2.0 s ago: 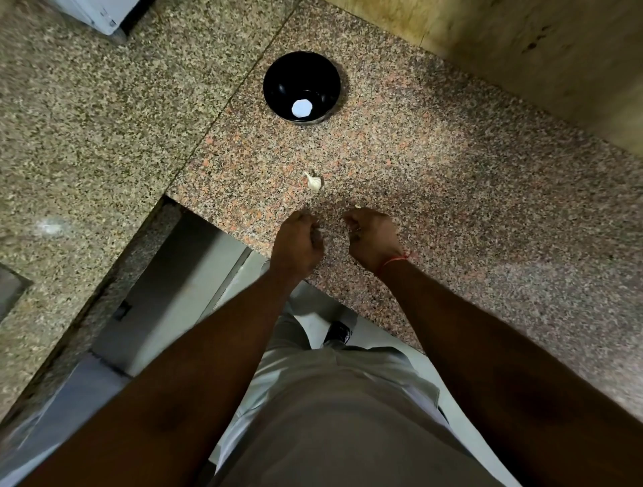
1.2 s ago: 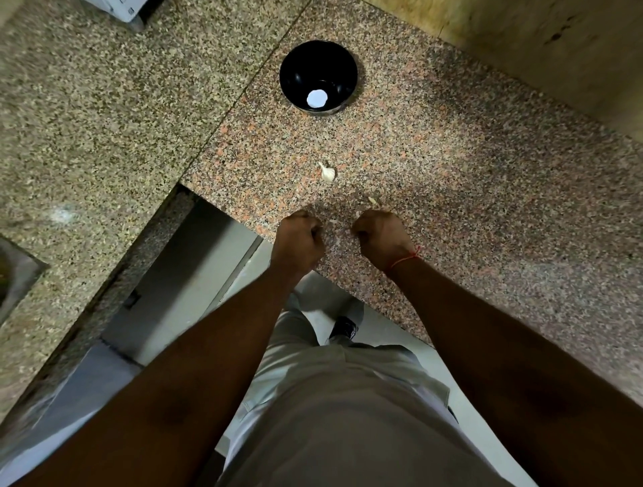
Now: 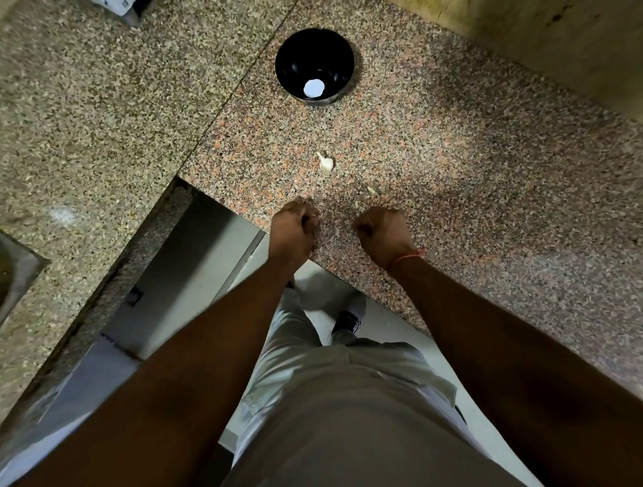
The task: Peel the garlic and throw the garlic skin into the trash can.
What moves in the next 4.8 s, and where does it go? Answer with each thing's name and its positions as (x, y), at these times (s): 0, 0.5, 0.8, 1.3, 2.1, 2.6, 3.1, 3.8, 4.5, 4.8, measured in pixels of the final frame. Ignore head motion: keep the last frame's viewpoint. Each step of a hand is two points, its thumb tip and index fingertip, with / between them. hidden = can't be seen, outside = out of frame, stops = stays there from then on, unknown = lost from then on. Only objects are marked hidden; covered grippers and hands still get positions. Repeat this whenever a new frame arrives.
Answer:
bits of garlic skin: hidden hidden hidden hidden (268, 274) (138, 406) (139, 448) (171, 402) hidden hidden
left hand: (308, 221)/(311, 223) (325, 225)/(326, 227) (317, 228)/(322, 231) (311, 241)/(311, 241) (269, 273)/(275, 276) (143, 402)/(141, 400) (138, 442)/(137, 442) (163, 419)/(174, 403) (150, 428)/(162, 403) (166, 410)/(168, 408)
right hand: (364, 228)/(354, 229) (368, 242)/(356, 244) (373, 242)/(365, 244) (383, 235)/(376, 243) (306, 281)/(306, 269) (157, 387)/(153, 376) (135, 429)/(130, 426) (166, 393)/(166, 395) (171, 407)/(166, 402) (171, 411)/(169, 414)

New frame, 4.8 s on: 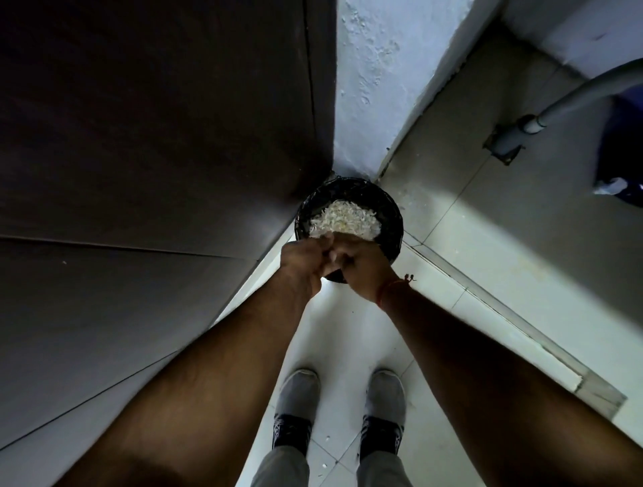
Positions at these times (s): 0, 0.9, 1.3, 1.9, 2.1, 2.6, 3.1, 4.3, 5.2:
left hand: (332, 240)/(334, 242) (357, 248)/(342, 252) outside/(474, 305) unknown
right hand: (334, 255)/(324, 246) (359, 257)/(362, 232) outside unknown

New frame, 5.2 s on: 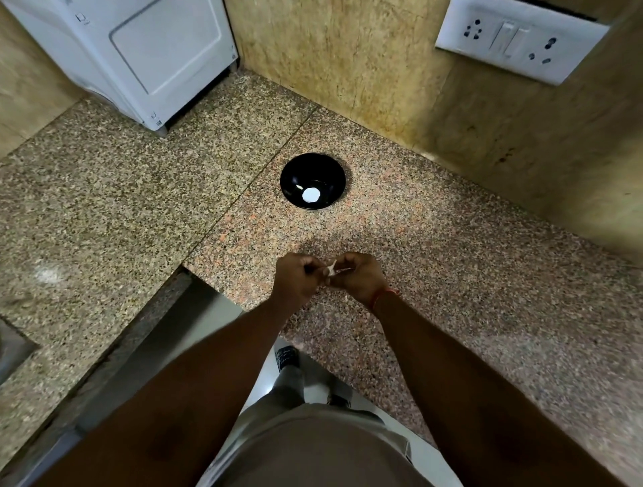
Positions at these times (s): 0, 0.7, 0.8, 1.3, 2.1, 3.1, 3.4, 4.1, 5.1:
small white garlic bulb: (332, 270) (346, 264) (342, 263) (335, 264) stops
garlic clove with pinkish skin: hidden (320, 275) (321, 274) (344, 293) (354, 341) stops
left hand: (325, 273)/(324, 274) (315, 271)/(318, 277) (316, 275)/(319, 281) (342, 295)/(340, 297) (353, 341)/(343, 353) (351, 348)/(349, 355) (347, 344)/(348, 350) (356, 341)/(349, 352) (355, 343)/(346, 345)
right hand: (327, 284)/(331, 271) (343, 272)/(342, 260) (341, 272)/(338, 260) (352, 296)/(347, 288) (363, 341)/(363, 347) (357, 337)/(363, 345) (364, 337)/(363, 346) stops

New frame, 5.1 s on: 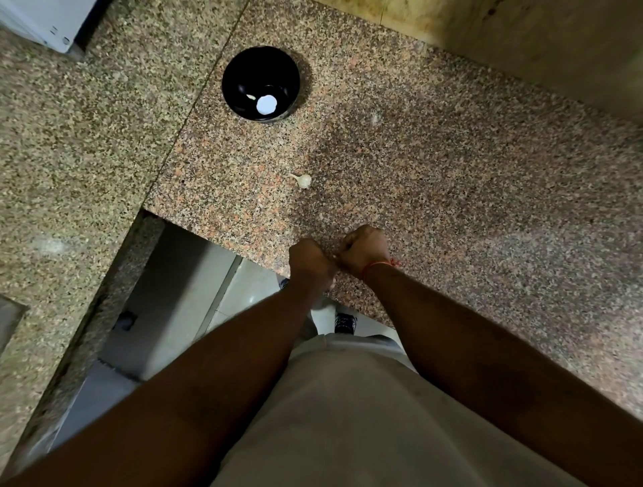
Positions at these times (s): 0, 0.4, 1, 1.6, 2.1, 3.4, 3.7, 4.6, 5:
garlic clove with pinkish skin: (336, 256) (336, 256) (338, 231) (338, 218) (331, 219) (335, 210) (334, 209) (333, 210) (337, 235)
left hand: (335, 259)/(327, 263) (332, 263)/(330, 266) (336, 240)/(335, 233) (334, 232)/(332, 225) (322, 223)/(322, 229) (323, 211)/(333, 213) (329, 212)/(332, 216) (323, 217)/(325, 218) (330, 244)/(328, 246)
right hand: (348, 251)/(345, 259) (344, 258)/(344, 258) (341, 238)/(342, 227) (339, 228)/(343, 217) (333, 232)/(337, 217) (339, 222)/(340, 212) (336, 219)/(336, 205) (340, 216)/(337, 209) (343, 242)/(338, 237)

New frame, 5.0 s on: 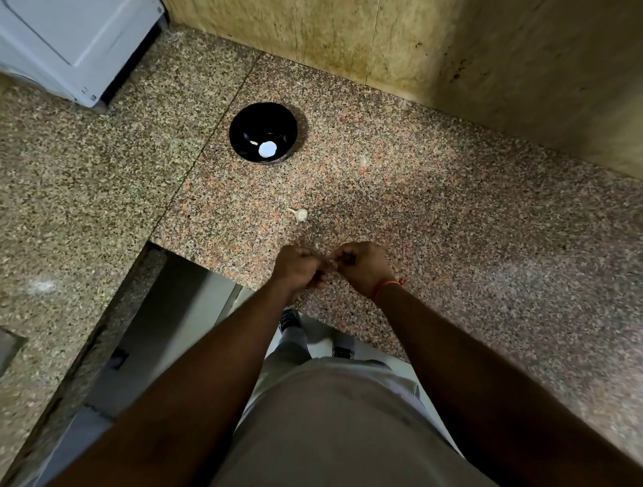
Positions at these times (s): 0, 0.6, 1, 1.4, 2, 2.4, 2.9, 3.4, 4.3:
garlic clove with pinkish skin: (332, 262) (325, 281) (324, 280) (325, 281) (326, 282) (326, 283) (323, 273) (325, 265) (322, 261)
left hand: (325, 271)/(324, 272) (319, 287)/(318, 291) (322, 287)/(318, 294) (327, 282)/(319, 290) (333, 275)/(320, 281) (322, 291)/(322, 297) (317, 278)/(318, 283) (318, 271)/(319, 275) (315, 260)/(315, 265)
right hand: (337, 269)/(332, 264) (337, 276)/(330, 283) (335, 279)/(330, 282) (333, 282)/(327, 280) (334, 280)/(328, 279) (337, 281)/(329, 281) (327, 277)/(325, 272) (329, 270)/(327, 265) (328, 267)/(326, 259)

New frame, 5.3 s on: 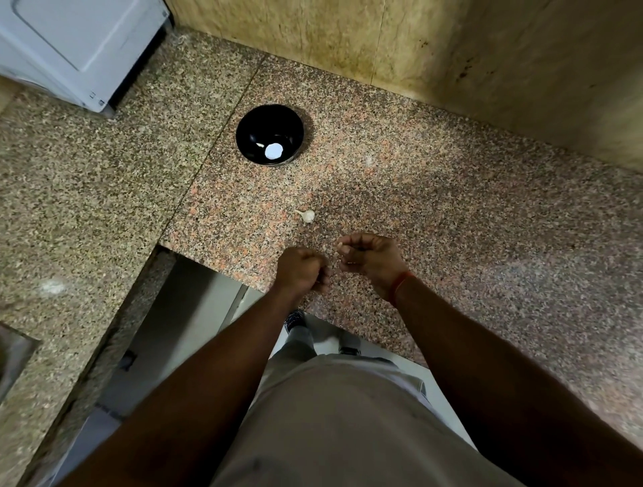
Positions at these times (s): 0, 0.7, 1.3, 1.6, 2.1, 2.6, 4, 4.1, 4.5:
garlic clove with pinkish skin: (341, 247) (346, 259) (349, 261) stops
left hand: (324, 261)/(326, 270) (337, 266)/(341, 265) (343, 268)/(343, 271) (340, 271)/(342, 277) (351, 261)/(342, 273) (348, 259)/(341, 270) (338, 254)/(339, 269) (340, 262)/(339, 267) (348, 266)/(351, 264)
right hand: (343, 254)/(341, 247) (350, 263)/(349, 262) (353, 262)/(354, 262) (352, 264)/(353, 265) (356, 262)/(354, 262) (351, 259)/(353, 260) (362, 259)/(358, 254) stops

